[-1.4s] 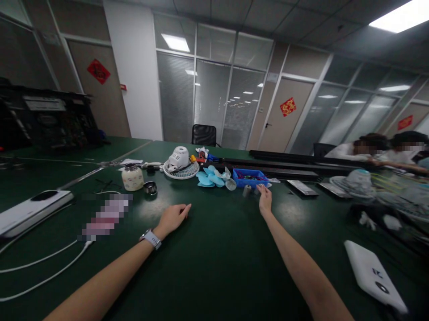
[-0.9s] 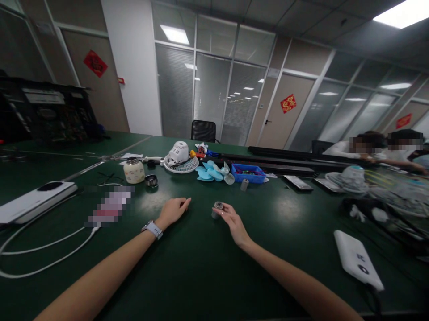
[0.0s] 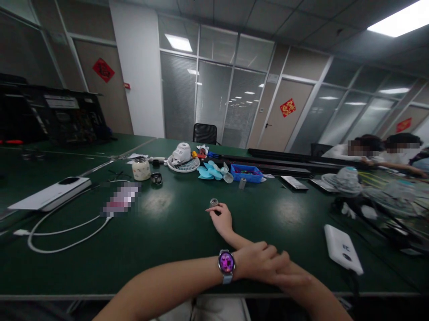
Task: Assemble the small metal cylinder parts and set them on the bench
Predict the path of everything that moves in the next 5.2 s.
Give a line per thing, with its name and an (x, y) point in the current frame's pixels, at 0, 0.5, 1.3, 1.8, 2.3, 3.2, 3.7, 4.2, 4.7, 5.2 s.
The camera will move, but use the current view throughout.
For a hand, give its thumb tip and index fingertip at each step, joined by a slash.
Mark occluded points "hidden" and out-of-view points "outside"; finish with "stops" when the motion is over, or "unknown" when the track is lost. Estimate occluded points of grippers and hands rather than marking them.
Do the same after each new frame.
small metal cylinder: (214, 204) (215, 204) (215, 204) (217, 204) (239, 193) (252, 188) stops
left hand: (279, 271)/(302, 282) (225, 222)/(228, 208) (211, 195)/(207, 188) (202, 211)/(202, 202) (201, 204)/(201, 202) (193, 200)/(196, 207) (192, 201)/(192, 210) stops

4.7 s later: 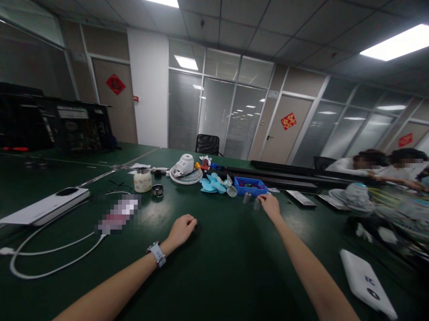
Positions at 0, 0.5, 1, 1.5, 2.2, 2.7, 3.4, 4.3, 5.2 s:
small metal cylinder: (247, 198) (247, 198) (241, 201) (217, 228) (218, 230) (219, 230) (243, 197) stops
left hand: (195, 219)/(195, 229) (196, 220)/(194, 230) (197, 220)/(194, 231) (214, 229)/(217, 223) (200, 231)/(200, 229) (202, 233)/(200, 228) (196, 219)/(198, 222) (190, 217)/(194, 220) (192, 219)/(196, 222)
right hand: (259, 197)/(258, 197) (250, 195)/(256, 193) (239, 200)/(245, 199) (211, 236)/(214, 228) (213, 237)/(220, 232) (214, 238)/(218, 226) (241, 199)/(247, 191) (240, 192)/(240, 193) (246, 192)/(247, 191)

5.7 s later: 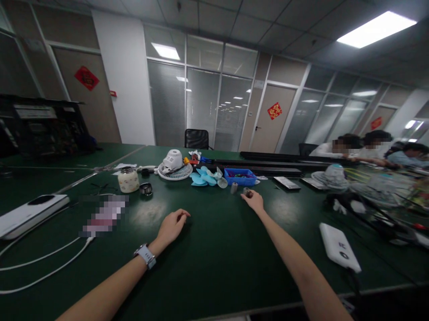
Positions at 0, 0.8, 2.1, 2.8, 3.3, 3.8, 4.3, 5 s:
small metal cylinder: (246, 192) (202, 228) (234, 202) (244, 191) stops
small metal cylinder: (234, 188) (234, 188) (234, 188) (234, 188) (234, 188) (234, 188) (234, 188) (227, 198)
left hand: (186, 215)/(189, 216) (200, 221)/(202, 210) (188, 213)/(187, 225) (182, 214)/(185, 221) (185, 213)/(184, 225) (186, 213)/(185, 225) (186, 213)/(185, 226) (190, 214)/(189, 225)
right hand: (243, 195)/(246, 193) (194, 238)/(200, 227) (230, 207)/(235, 204) (204, 218)/(204, 209) (233, 189)/(231, 189) (247, 185)/(247, 185) (246, 185)/(247, 184) (224, 198)/(229, 197)

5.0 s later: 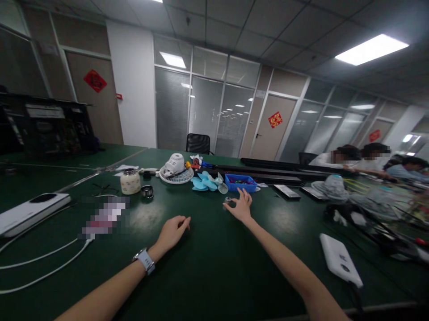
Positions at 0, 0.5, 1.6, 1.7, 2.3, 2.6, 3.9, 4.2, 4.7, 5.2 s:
small metal cylinder: (227, 203) hidden (211, 227) (212, 225) (234, 192) stops
left hand: (191, 218)/(189, 229) (205, 225)/(207, 223) (195, 225)/(195, 218) (193, 221)/(194, 219) (190, 216)/(191, 217) (185, 213)/(186, 214) (187, 214)/(187, 217) stops
right hand: (225, 203)/(230, 202) (197, 238)/(198, 222) (207, 237)/(210, 223) (209, 233)/(213, 220) (230, 193)/(237, 186) (189, 231)/(190, 222) (237, 184)/(236, 181) stops

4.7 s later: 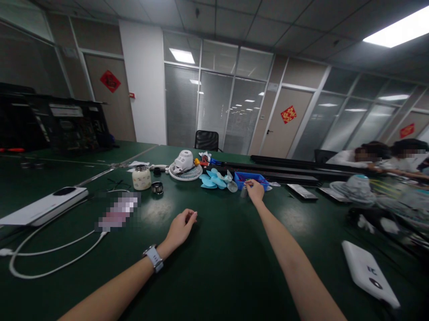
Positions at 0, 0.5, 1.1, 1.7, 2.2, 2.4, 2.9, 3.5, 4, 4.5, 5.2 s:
small metal cylinder: hidden hidden (255, 196) (216, 232) (223, 231) (228, 229) (252, 198) (256, 196) stops
left hand: (197, 213)/(197, 216) (197, 214)/(197, 217) (198, 217)/(197, 218) (212, 228)/(215, 224) (207, 227)/(208, 225) (206, 234)/(207, 233) (203, 222)/(205, 224) (195, 220)/(200, 223) (196, 220)/(199, 226) stops
right hand: (247, 183)/(246, 183) (246, 185)/(246, 182) (252, 196)/(255, 197) (207, 243)/(210, 234) (217, 238)/(216, 229) (222, 236)/(220, 225) (248, 202)/(250, 199) (204, 237)/(205, 227) (253, 187)/(255, 189) (258, 187)/(260, 188) (249, 189)/(256, 186)

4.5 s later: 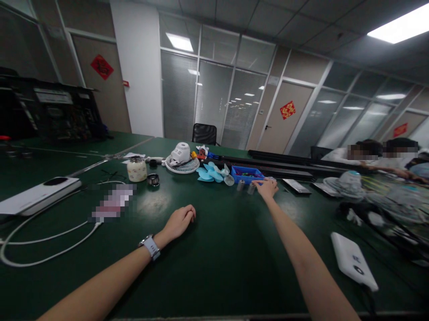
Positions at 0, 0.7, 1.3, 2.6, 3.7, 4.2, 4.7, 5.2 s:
small metal cylinder: (241, 185) (240, 186) (229, 194) (221, 218) (243, 187) stops
left hand: (192, 212)/(194, 218) (192, 212)/(195, 219) (198, 211)/(201, 209) (201, 224)/(200, 213) (196, 208)/(197, 211) (191, 205)/(191, 207) stops
right hand: (254, 181)/(256, 182) (245, 182)/(252, 180) (227, 196)/(232, 194) (214, 231)/(213, 218) (244, 185)/(242, 179) (193, 230)/(191, 222) (244, 178)/(245, 178) (246, 179)/(247, 180)

